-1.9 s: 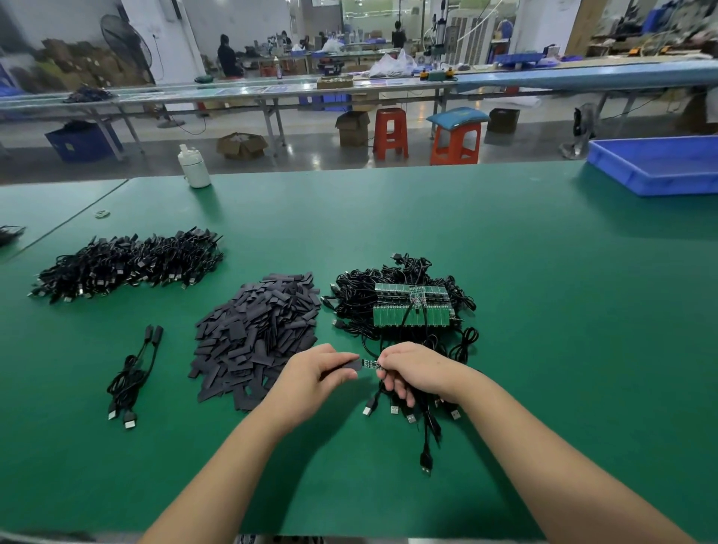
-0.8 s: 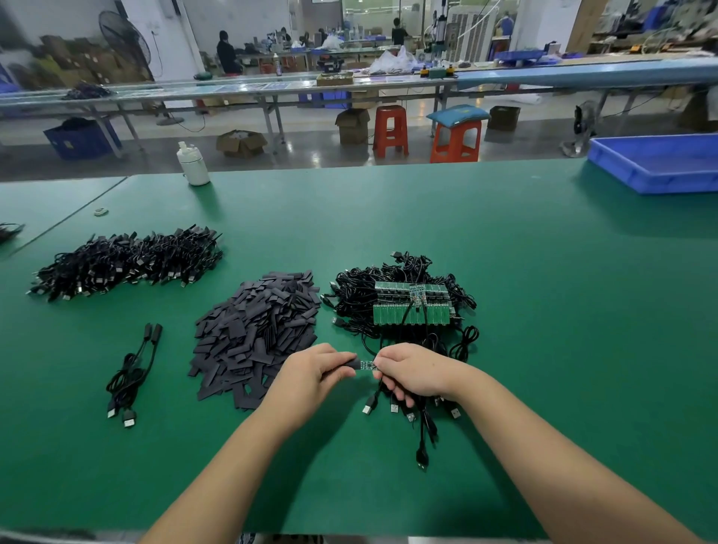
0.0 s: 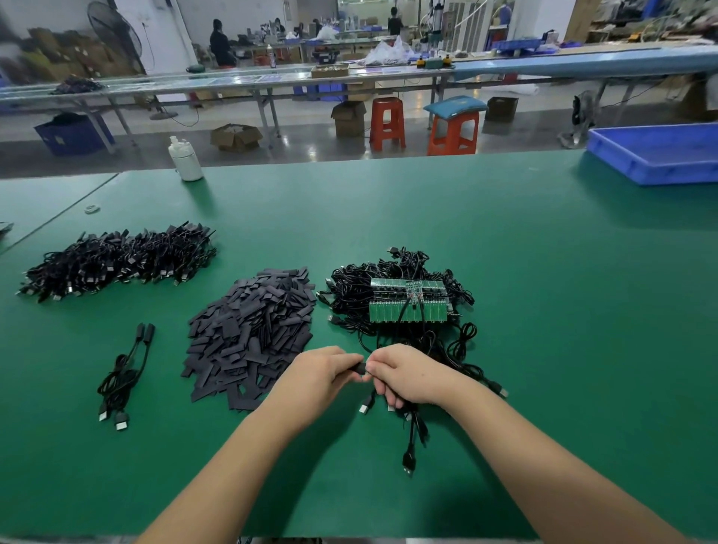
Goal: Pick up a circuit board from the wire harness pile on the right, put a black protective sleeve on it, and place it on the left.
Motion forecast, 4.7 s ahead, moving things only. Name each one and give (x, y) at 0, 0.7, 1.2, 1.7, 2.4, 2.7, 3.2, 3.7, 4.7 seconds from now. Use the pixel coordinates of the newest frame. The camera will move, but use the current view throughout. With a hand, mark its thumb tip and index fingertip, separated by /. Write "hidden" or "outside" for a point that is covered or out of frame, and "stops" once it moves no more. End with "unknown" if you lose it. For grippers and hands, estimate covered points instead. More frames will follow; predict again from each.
left hand: (360, 371)/(366, 360) (356, 366)/(362, 349) (357, 367)/(361, 351) (355, 366)/(356, 348) (359, 370)/(364, 354) (360, 374)/(367, 357) (361, 369)/(362, 358) (353, 382)/(361, 367) (354, 377)/(356, 366)
right hand: (369, 362)/(368, 383) (369, 356)/(359, 361) (367, 358)/(356, 367) (374, 356)/(362, 361) (370, 356)/(358, 367) (374, 363)/(360, 368) (373, 359)/(365, 374) (368, 362)/(365, 382) (370, 359)/(365, 373)

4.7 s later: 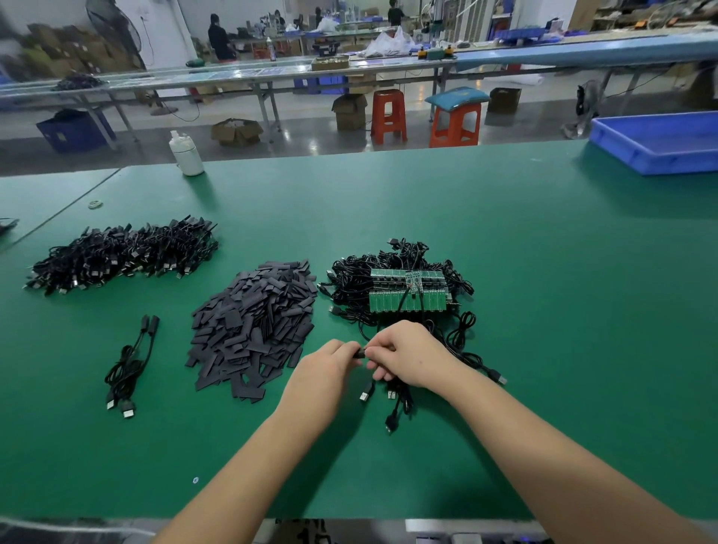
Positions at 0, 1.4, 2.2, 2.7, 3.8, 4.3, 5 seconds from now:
black USB cable with circuit board: (398, 391) (374, 368) (150, 358) stops
black protective sleeve: (359, 352) (350, 306) (146, 324) stops
left hand: (354, 365)/(357, 355) (376, 357)/(379, 358) (147, 371)/(145, 340) (259, 357)/(274, 341) (392, 301)/(388, 302) (388, 297)/(382, 300) (378, 287)/(374, 297)
right hand: (370, 347)/(365, 361) (354, 324)/(353, 324) (415, 315)/(407, 319) (400, 326)/(394, 323) (398, 305)/(396, 297) (391, 307)/(388, 305) (393, 295)/(388, 302)

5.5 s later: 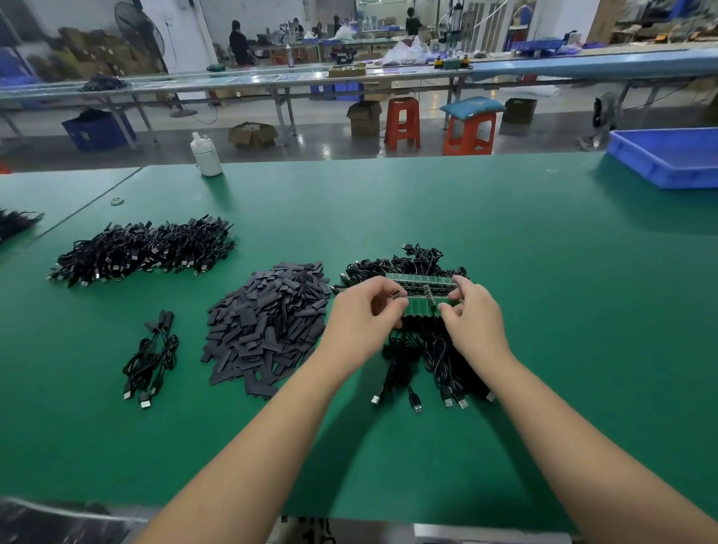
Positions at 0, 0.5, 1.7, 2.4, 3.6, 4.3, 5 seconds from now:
black USB cable with circuit board: (396, 350) (395, 372) (398, 408) (401, 405) (401, 416) (403, 424) (408, 431)
black protective sleeve: hidden hidden (330, 382) (340, 388) (346, 398) (355, 397) (357, 397)
left hand: (402, 299)/(404, 299) (369, 336)/(372, 332) (327, 384)/(338, 377) (339, 395)/(347, 383) (345, 407)/(357, 394) (353, 394)/(362, 382) (344, 422)/(358, 402)
right hand: (445, 300)/(451, 276) (374, 340)/(369, 344) (364, 389)/(356, 397) (369, 386)/(363, 399) (358, 397)/(358, 413) (364, 396)/(356, 397) (363, 397)/(351, 401)

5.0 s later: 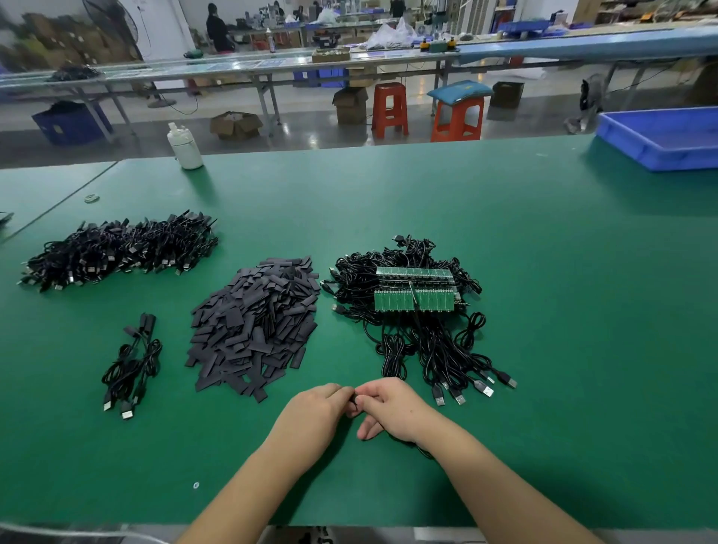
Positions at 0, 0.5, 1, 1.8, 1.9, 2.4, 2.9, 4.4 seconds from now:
black USB cable with circuit board: (405, 432) (413, 447) (417, 445) (299, 402) (248, 401) (157, 365) stops
black protective sleeve: (351, 399) (357, 398) (355, 395) (329, 323) (267, 331) (155, 326) (167, 322) (167, 322)
black USB cable with circuit board: (427, 347) (427, 347) (427, 347) (427, 347) (426, 344) (420, 330) (412, 391) (414, 396)
black protective sleeve: hidden hidden hidden hidden hidden hidden (242, 359) (354, 379)
left hand: (339, 425)/(352, 402) (344, 421)/(355, 404) (336, 421)/(350, 403) (313, 375)/(317, 372) (258, 362)/(265, 356) (178, 366)/(180, 352) (251, 362)/(239, 346) (350, 380)/(354, 368)
right hand: (358, 397)/(345, 402) (366, 395)/(354, 402) (359, 393)/(356, 406) (374, 323)/(375, 316) (395, 315)/(399, 292) (410, 308)/(411, 300) (366, 369)/(354, 362) (382, 376)/(370, 372)

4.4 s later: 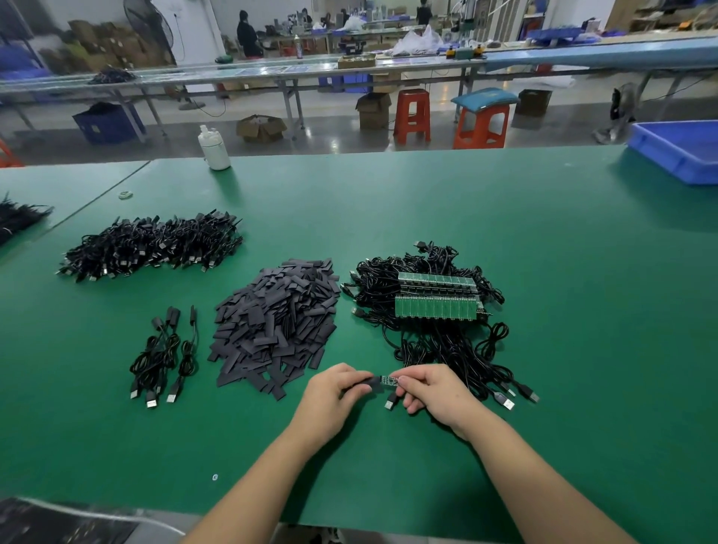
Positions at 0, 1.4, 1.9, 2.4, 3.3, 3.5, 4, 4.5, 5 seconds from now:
black USB cable with circuit board: (432, 404) (431, 406) (431, 406) (435, 402) (434, 406) (434, 406) (404, 382) (218, 363) (170, 349)
black protective sleeve: (372, 382) (387, 386) (387, 387) (395, 380) (397, 382) (397, 383) (394, 319) (222, 316) (173, 312)
left hand: (369, 383)/(373, 372) (389, 385)/(393, 380) (384, 387)/(388, 373) (389, 384)/(393, 371) (391, 383)/(396, 371) (392, 386)/(396, 373) (399, 379)/(403, 366) (223, 341)/(227, 338) (186, 363)/(175, 343)
right hand: (400, 381)/(389, 377) (399, 386)/(390, 378) (399, 385)/(389, 390) (397, 373)/(399, 391) (406, 379)/(394, 393) (405, 378)/(393, 393) (397, 337)/(394, 335) (444, 313)/(447, 289) (431, 319)/(436, 304)

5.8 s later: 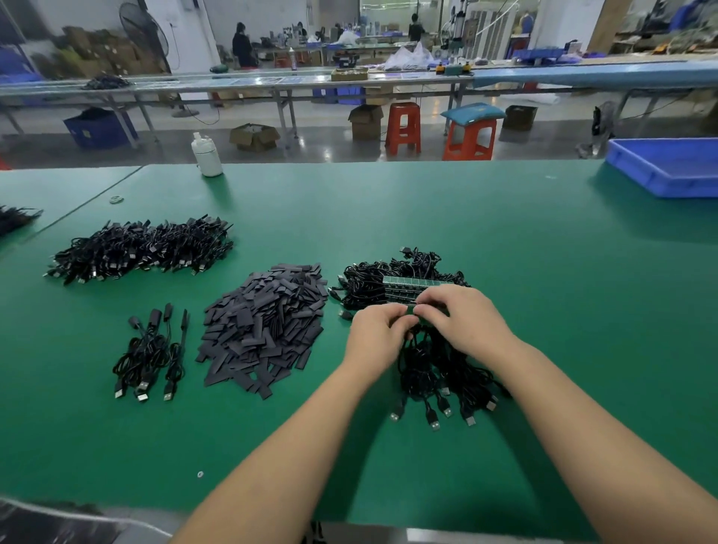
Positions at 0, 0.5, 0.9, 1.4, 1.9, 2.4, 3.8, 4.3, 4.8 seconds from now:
green circuit board strip with cables: (432, 314) (455, 317) (479, 314) (475, 311) stops
black USB cable with circuit board: (409, 359) (397, 344) (352, 314) (397, 349) (405, 383) (399, 401) (410, 411) (418, 417) (418, 419)
black protective sleeve: hidden hidden hidden hidden (308, 341) (322, 364) (347, 384) (350, 379) (359, 388)
left hand: (412, 317)/(403, 334) (394, 289)/(394, 307) (331, 275)/(336, 287) (377, 281)/(368, 294) (312, 339)/(313, 344) (328, 376)/(329, 376) (355, 389)/(361, 377) (354, 382)/(362, 371) (367, 393)/(377, 379)
right hand: (415, 304)/(415, 307) (427, 294)/(427, 300) (461, 295)/(450, 296) (399, 272)/(388, 277) (371, 334)/(364, 351) (367, 375)/(369, 390) (378, 378)/(368, 392) (377, 379)/(370, 393) (374, 384)/(376, 404)

